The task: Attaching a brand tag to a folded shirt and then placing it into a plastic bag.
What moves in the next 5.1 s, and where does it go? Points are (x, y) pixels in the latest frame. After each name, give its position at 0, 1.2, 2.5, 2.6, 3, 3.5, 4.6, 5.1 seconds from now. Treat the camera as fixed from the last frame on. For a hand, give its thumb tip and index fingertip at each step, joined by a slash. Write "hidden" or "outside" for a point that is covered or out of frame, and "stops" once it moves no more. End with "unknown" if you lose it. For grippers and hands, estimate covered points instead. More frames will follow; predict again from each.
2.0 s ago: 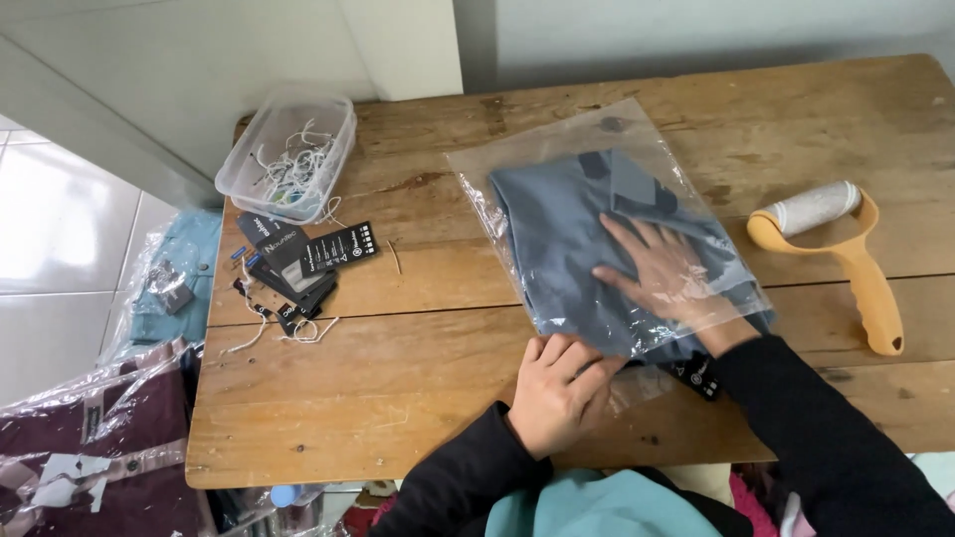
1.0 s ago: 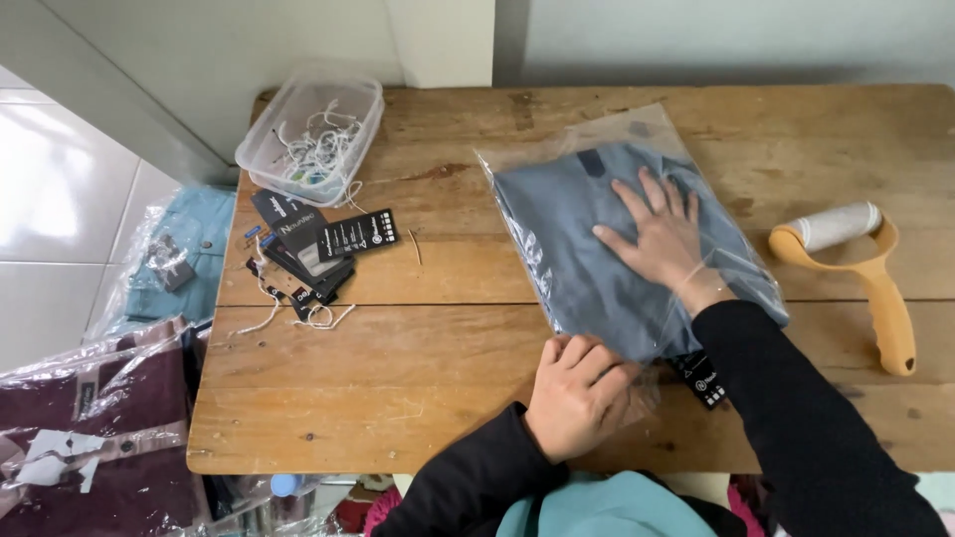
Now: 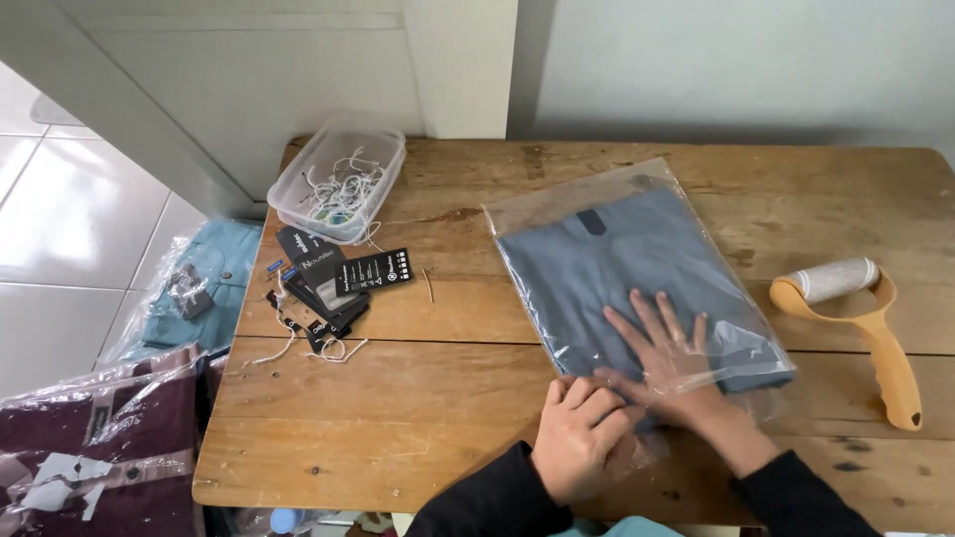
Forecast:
folded blue-gray shirt: (633, 292) (640, 275) (632, 263) (627, 264) (623, 264) (635, 257) (632, 270) (633, 269)
black brand tag: hidden (756, 403) (723, 388) (719, 388) (700, 392) (690, 366) (705, 369) hidden
left hand: (625, 416)/(641, 414) (640, 382)/(648, 349) (650, 381)/(644, 324) (643, 384)/(643, 327) (627, 342)/(635, 315) (624, 304)/(637, 281) (649, 359)/(654, 328) (662, 381)/(665, 354)
right hand: (598, 365)/(607, 302) (700, 417)/(715, 374) (675, 407)/(705, 350) (677, 404)/(702, 347) (692, 394)/(697, 341) (672, 370)/(680, 337) (693, 383)/(694, 353) (706, 355)/(717, 317)

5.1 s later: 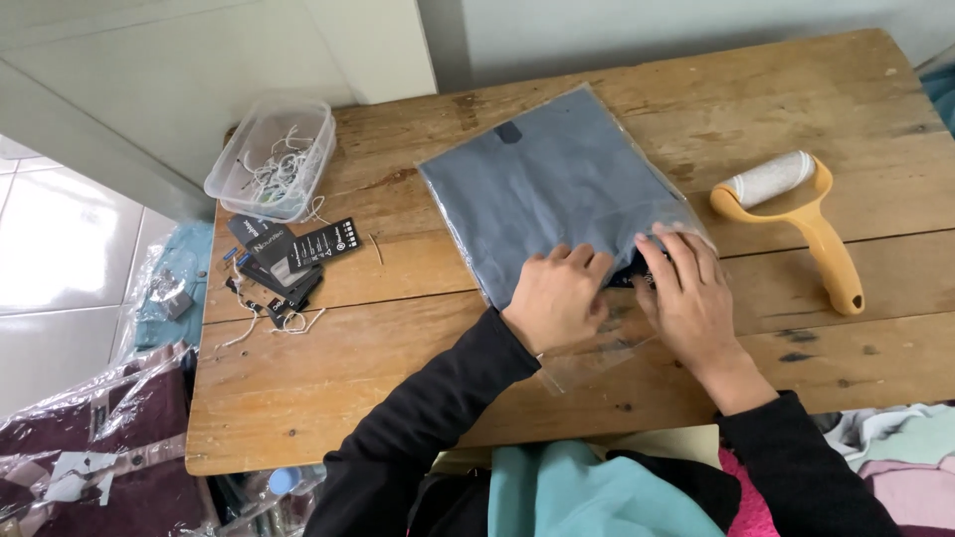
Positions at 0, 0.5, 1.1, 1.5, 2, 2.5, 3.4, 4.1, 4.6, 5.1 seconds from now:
folded blue-gray shirt: (555, 198) (556, 202) (576, 210) (582, 224) (576, 219) (573, 219) (567, 214) (577, 233) (563, 240) (577, 253)
clear plastic bag: (561, 207) (565, 209) (570, 219) (566, 226) (557, 216) (566, 211) (568, 214) (579, 253) (592, 265) (613, 315)
left hand: (594, 302)/(594, 275) (552, 329)/(554, 308) (551, 353)/(549, 351) (551, 341)/(545, 350) (554, 343)/(548, 358) (565, 355)/(552, 304) (559, 336)/(552, 342) (587, 330)/(583, 267) (575, 463)/(581, 380) (534, 461)/(531, 443)
right hand: (641, 271)/(638, 231) (677, 275)/(676, 271) (640, 321)/(656, 296) (625, 306)/(601, 292) (605, 286)/(582, 252) (636, 312)/(643, 254) (670, 255)/(631, 229) (653, 392)/(644, 328) (675, 441)/(687, 369) (723, 460)/(755, 433)

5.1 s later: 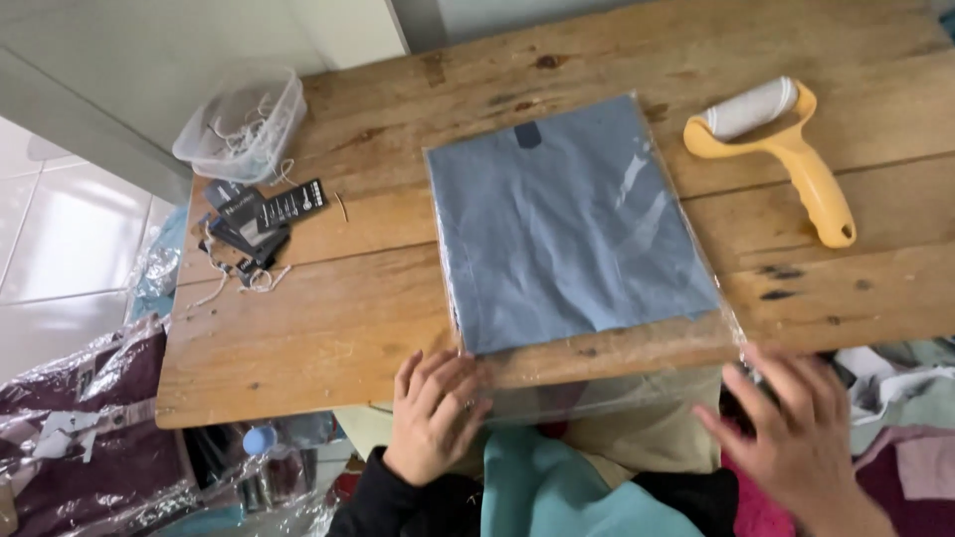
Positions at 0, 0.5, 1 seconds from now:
clear plastic bag: (570, 248) (566, 222) (565, 159)
left hand: (487, 401)/(482, 381) (466, 334)/(474, 334) (473, 250)/(474, 251)
right hand: (695, 402)/(723, 365) (725, 299)/(712, 296) (694, 218)/(694, 211)

